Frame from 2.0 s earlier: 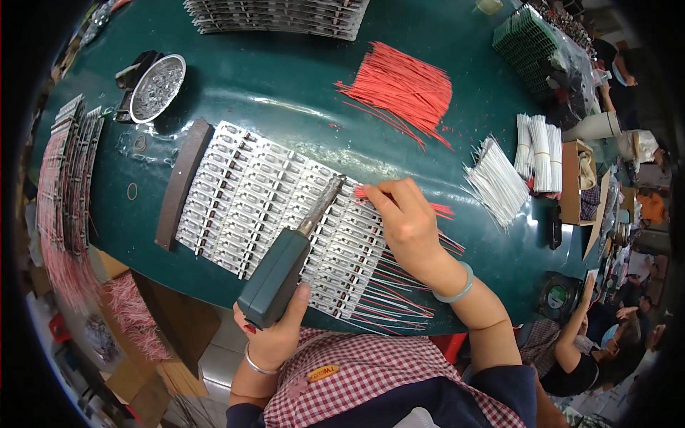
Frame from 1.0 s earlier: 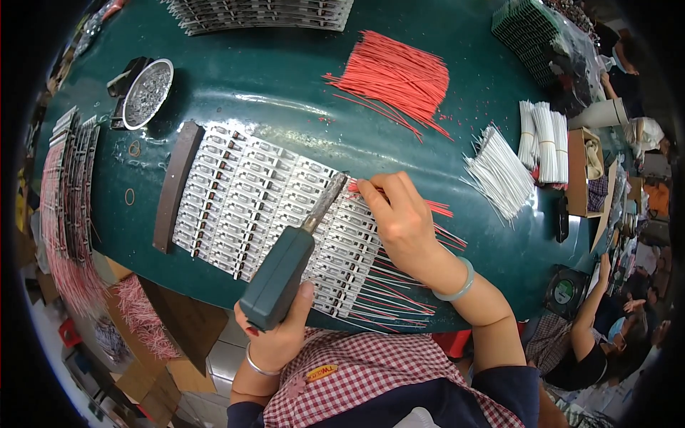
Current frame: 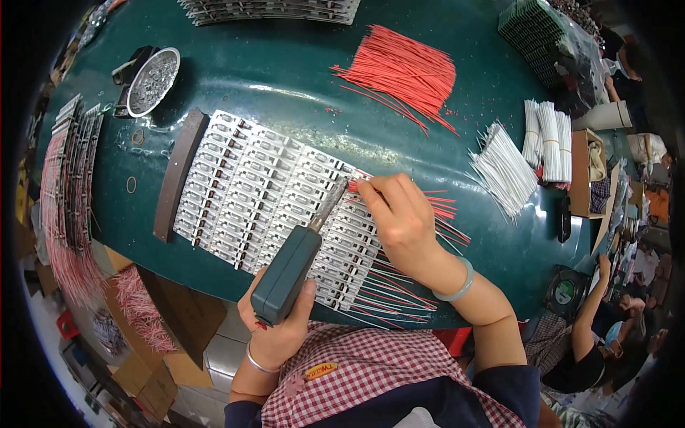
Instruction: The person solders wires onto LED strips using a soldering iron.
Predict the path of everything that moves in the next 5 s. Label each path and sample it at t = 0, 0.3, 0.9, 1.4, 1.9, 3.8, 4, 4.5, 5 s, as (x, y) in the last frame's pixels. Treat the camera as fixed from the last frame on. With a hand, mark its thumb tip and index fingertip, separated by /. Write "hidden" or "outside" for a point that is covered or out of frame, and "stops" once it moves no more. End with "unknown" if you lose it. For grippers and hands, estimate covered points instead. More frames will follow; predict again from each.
green soldering gun: (295, 258) (299, 256) (283, 267) (294, 267) (291, 270) (293, 276) (290, 277) (247, 281) (282, 287)
small bunch of red wires: (401, 196) (401, 197) (403, 197) (399, 206) (398, 207) (393, 214) (393, 215) (392, 221) (387, 225)
left hand: (310, 282)/(299, 275) (313, 282)/(301, 278) (302, 290)/(289, 277) (306, 291)/(295, 281) (306, 292)/(294, 282) (305, 300)/(294, 289) (305, 299)/(294, 290) (281, 316)/(248, 277) (301, 311)/(286, 295)
right hand: (373, 209)/(366, 182) (372, 209)/(366, 182) (375, 210)/(366, 184) (369, 217)/(363, 191) (369, 217)/(363, 191) (367, 225)/(355, 200) (367, 225)/(354, 200) (364, 230)/(357, 206) (363, 236)/(352, 212)

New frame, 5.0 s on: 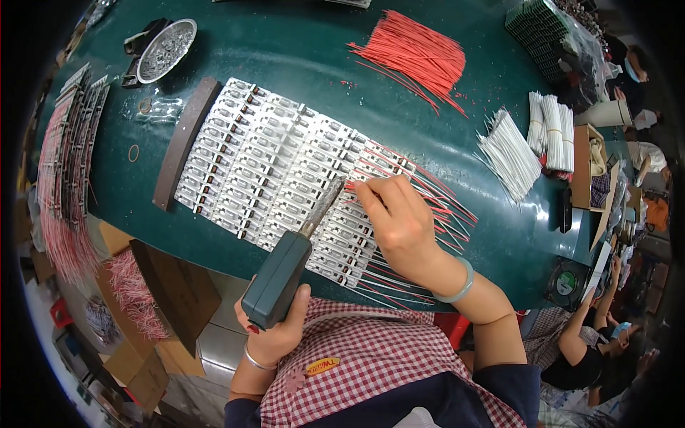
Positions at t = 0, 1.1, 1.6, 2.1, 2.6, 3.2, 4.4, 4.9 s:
green soldering gun: (286, 262) (278, 270) (289, 270) (277, 276) (279, 279) (288, 277) (285, 284) (274, 293)
small bunch of red wires: (398, 199) (398, 205) (396, 206) (398, 205) (393, 218) (390, 217) (386, 225) (384, 231)
left hand: (304, 289)/(290, 271) (299, 299)/(280, 270) (302, 293)/(292, 281) (296, 300)/(284, 282) (296, 300)/(285, 286) (297, 302)/(288, 292) (295, 308)/(286, 295) (292, 314)/(280, 298)
right hand: (373, 210)/(364, 184) (371, 217)/(364, 191) (370, 219)/(361, 193) (370, 218)/(359, 192) (363, 226)/(356, 201) (365, 225)/(353, 201) (357, 234)/(350, 210) (358, 238)/(350, 216)

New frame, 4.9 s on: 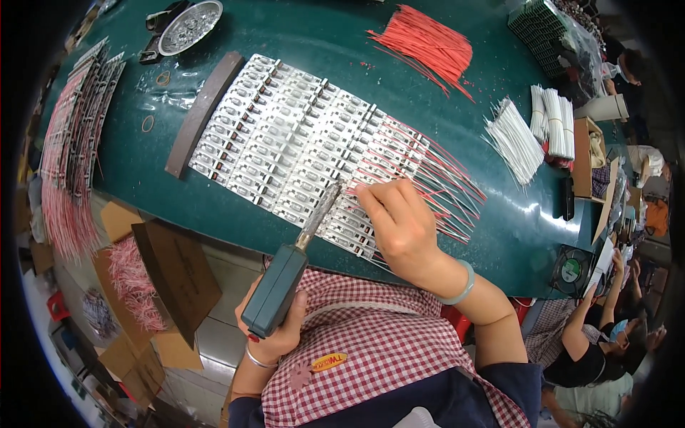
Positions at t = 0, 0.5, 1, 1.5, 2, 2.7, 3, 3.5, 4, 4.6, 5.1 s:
green soldering gun: (284, 272) (292, 269) (283, 275) (282, 280) (291, 275) (281, 284) (279, 283) (275, 279) (218, 244) (220, 264) (244, 273)
small bunch of red wires: (398, 204) (396, 210) (396, 209) (393, 224) (392, 220) (392, 224) (393, 222) (408, 225) (368, 209) (398, 206) (447, 212)
left hand: (301, 294)/(289, 277) (303, 295)/(293, 279) (299, 297)/(288, 282) (297, 302)/(285, 286) (300, 302)/(290, 287) (296, 305)/(283, 289) (297, 304)/(284, 288) (290, 299)/(276, 283) (251, 274)/(244, 271) (255, 274)/(244, 256) (267, 292)/(243, 270)
right hand: (372, 213)/(365, 188) (367, 215)/(361, 192) (366, 215)/(360, 192) (364, 225)/(356, 200) (364, 222)/(355, 200) (371, 223)/(354, 202) (372, 223)/(355, 202) (371, 223)/(365, 197) (331, 213)/(341, 203) (376, 205)/(377, 191) (427, 216)/(425, 195)

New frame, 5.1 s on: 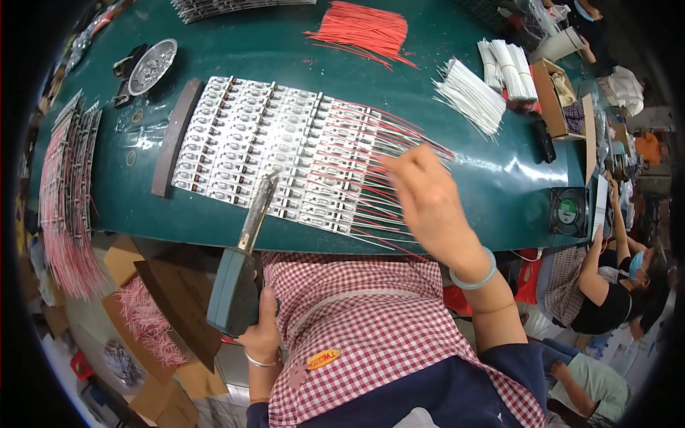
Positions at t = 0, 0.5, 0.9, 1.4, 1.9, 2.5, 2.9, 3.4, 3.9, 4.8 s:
green soldering gun: (238, 276) (235, 281) (238, 278) (223, 282) (184, 260) (199, 267) (219, 264) (212, 261) (188, 230) (188, 248)
small bunch of red wires: (412, 174) (392, 197) (406, 181) (334, 187) (312, 176) (342, 138) (443, 106) (364, 52) (338, 49) (357, 61)
left hand: (263, 292)/(237, 273) (264, 296)/(243, 276) (264, 292)/(238, 274) (251, 292)/(226, 278) (220, 270)/(223, 293) (228, 276)/(226, 270) (244, 275)/(224, 259) (238, 272)/(223, 259) (218, 256)/(219, 275) (225, 264)/(229, 283)
right hand: (394, 184)/(386, 163) (389, 198)/(379, 190) (393, 188)/(391, 181) (330, 192)/(323, 186) (296, 193)/(298, 182) (325, 138)/(319, 133) (426, 104)/(422, 110) (348, 54)/(348, 48) (330, 55)/(330, 45) (352, 89)/(347, 83)

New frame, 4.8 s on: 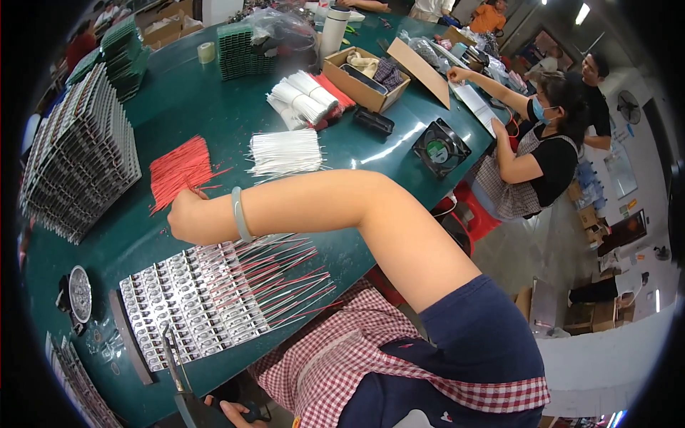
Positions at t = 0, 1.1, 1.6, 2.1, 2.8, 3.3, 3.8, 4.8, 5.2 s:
green soldering gun: (190, 407) (212, 402) (254, 399) (259, 390) (260, 399) (265, 399) (263, 395) (269, 405) (267, 400)
small bunch of red wires: (193, 200) (236, 220) (251, 300) (255, 302) (256, 302) (258, 310) (259, 311) (262, 318) (261, 317)
left hand: (217, 402)/(237, 413) (239, 402)/(212, 396) (273, 399)/(257, 397) (275, 394)/(264, 392) (275, 399)/(263, 397) (281, 401)/(269, 400) (277, 398)/(266, 397) (286, 406)/(273, 405) (281, 403)/(269, 402)
right hand: (204, 223)/(199, 221) (226, 247)/(216, 247) (251, 318)/(231, 312) (249, 321)/(232, 315) (250, 320)/(232, 312) (254, 327)/(235, 321) (252, 327)/(234, 321) (256, 332)/(237, 328) (253, 332)/(236, 327)

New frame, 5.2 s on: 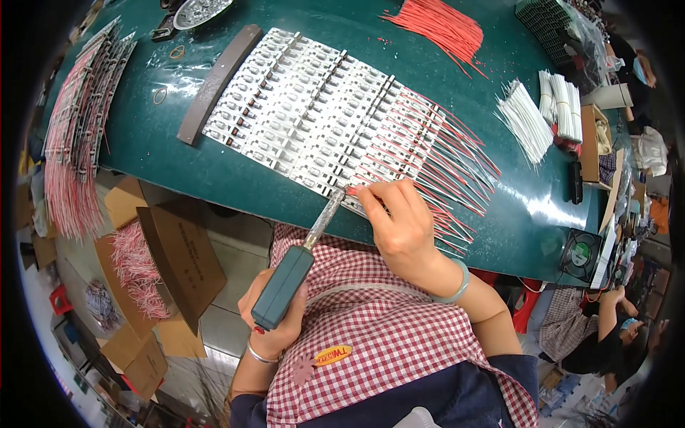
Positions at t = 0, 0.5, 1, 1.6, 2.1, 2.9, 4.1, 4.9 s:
green soldering gun: (292, 272) (279, 280) (280, 281) (276, 280) (279, 280) (281, 270) (228, 267) (254, 264)
small bunch of red wires: (398, 208) (398, 208) (395, 215) (492, 221) (388, 215) (390, 215) (347, 193) (345, 190)
left hand: (301, 288)/(293, 276) (295, 295)/(286, 283) (294, 296)/(284, 286) (290, 295)/(280, 284) (293, 297)/(282, 285) (288, 290)/(278, 278) (251, 282)/(232, 262) (267, 281)/(257, 270)
right hand: (369, 209)/(364, 188) (370, 208)/(365, 187) (366, 218)/(363, 197) (479, 223)/(477, 211) (366, 211)/(359, 200) (360, 214)/(358, 201) (331, 193)/(319, 183) (322, 186)/(312, 178)

